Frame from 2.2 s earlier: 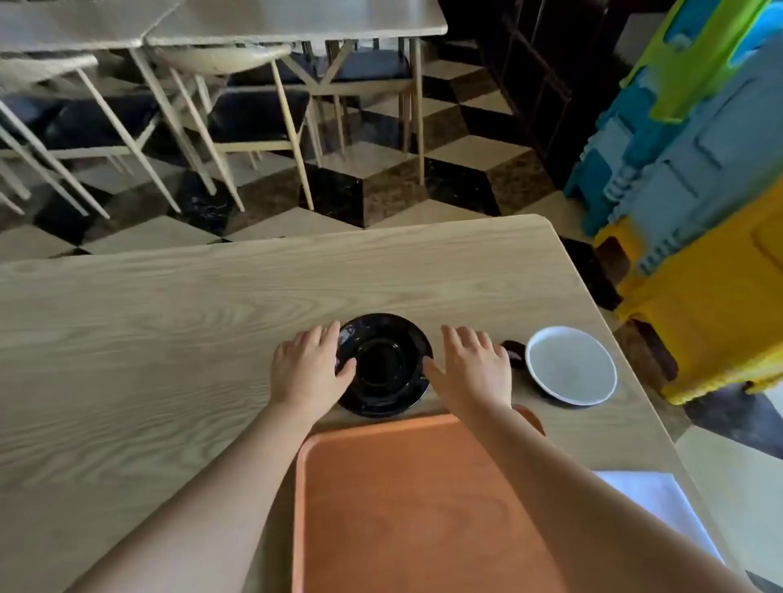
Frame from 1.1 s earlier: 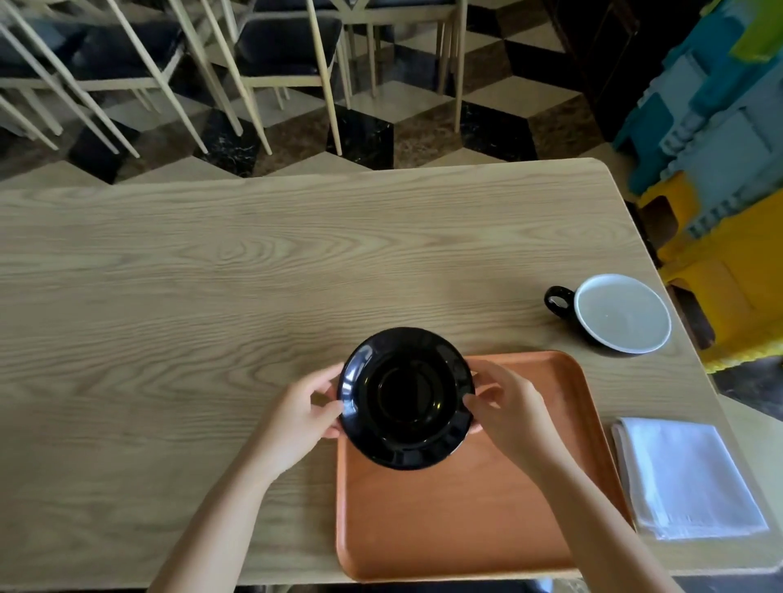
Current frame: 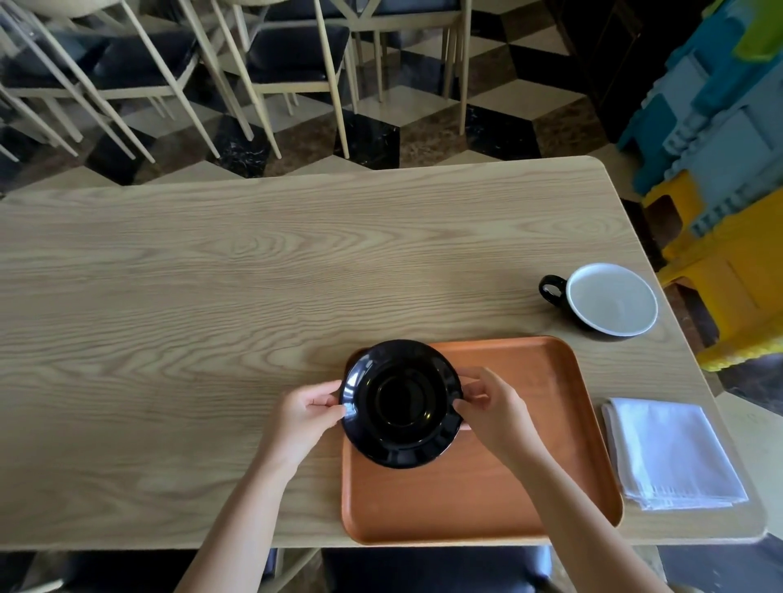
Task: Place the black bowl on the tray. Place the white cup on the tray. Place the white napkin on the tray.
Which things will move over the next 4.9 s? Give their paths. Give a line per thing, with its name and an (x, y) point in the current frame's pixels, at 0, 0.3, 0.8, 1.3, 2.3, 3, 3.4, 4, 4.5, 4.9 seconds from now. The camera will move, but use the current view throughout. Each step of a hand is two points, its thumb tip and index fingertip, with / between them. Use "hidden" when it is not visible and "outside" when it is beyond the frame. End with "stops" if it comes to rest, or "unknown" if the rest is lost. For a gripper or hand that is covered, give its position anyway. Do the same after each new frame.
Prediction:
white cup with black handle: (609, 301) (609, 301) (609, 301) (604, 302) (546, 362) stops
folded white napkin: (670, 452) (670, 452) (670, 452) (670, 452) (670, 452) (670, 452) (670, 452) (683, 457) (691, 472) (575, 472)
left hand: (345, 411)/(341, 381) (339, 397)/(339, 384) (559, 337)/(558, 284) (559, 341)/(553, 304) (526, 398)/(508, 365) (546, 393)/(525, 342) (664, 525)/(653, 465) (681, 530)/(650, 487) (628, 482)/(595, 444) (530, 489)/(535, 463)
right hand: (459, 405)/(449, 378) (482, 396)/(473, 378) (606, 345)/(625, 291) (613, 342)/(634, 290) (570, 402)/(574, 318) (585, 410)/(588, 340) (676, 455)/(674, 422) (715, 443)/(711, 406) (727, 448)/(735, 403) (615, 483)/(589, 438)

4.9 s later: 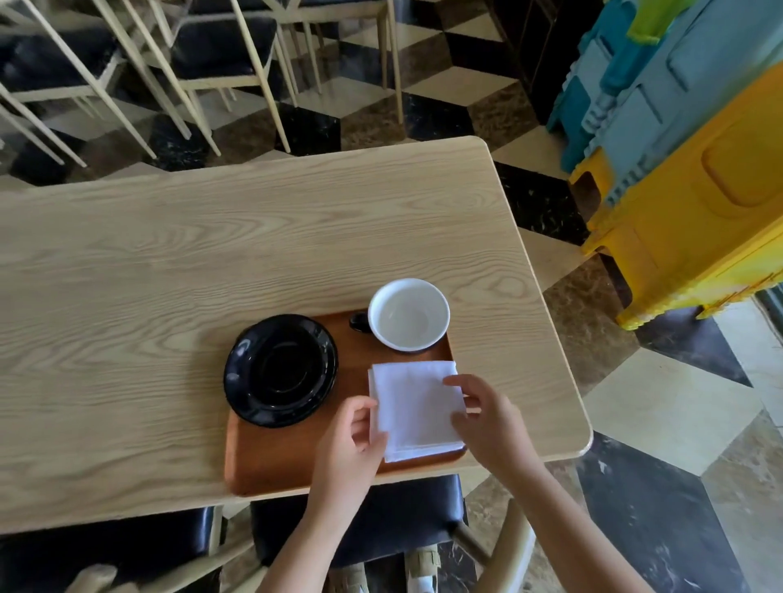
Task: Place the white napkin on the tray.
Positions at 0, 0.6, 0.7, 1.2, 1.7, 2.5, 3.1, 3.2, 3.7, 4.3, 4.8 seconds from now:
black saucer-like bowl: (280, 370) (280, 370) (280, 370) (280, 370) (280, 370) (283, 397) (273, 395) stops
white cup with black handle: (409, 314) (409, 314) (409, 314) (409, 314) (409, 314) (409, 314) (409, 314) (409, 314) (409, 316) (391, 334) (392, 334)
left hand: (386, 430)/(384, 406) (389, 459)/(391, 419) (394, 466)/(393, 423) (369, 463)/(367, 415) (266, 460)/(266, 422) (256, 500)/(265, 453) (345, 337)/(332, 307) (370, 326)/(352, 289) (374, 317)/(367, 303) (352, 335)/(346, 323) (408, 441)/(413, 402)
right hand: (459, 417)/(439, 382) (444, 428)/(436, 402) (445, 430)/(436, 404) (408, 423)/(402, 396) (335, 438)/(319, 400) (326, 471)/(316, 432) (419, 332)/(429, 300) (432, 322)/(442, 284) (451, 317)/(437, 291) (433, 328)/(413, 300) (439, 418)/(433, 382)

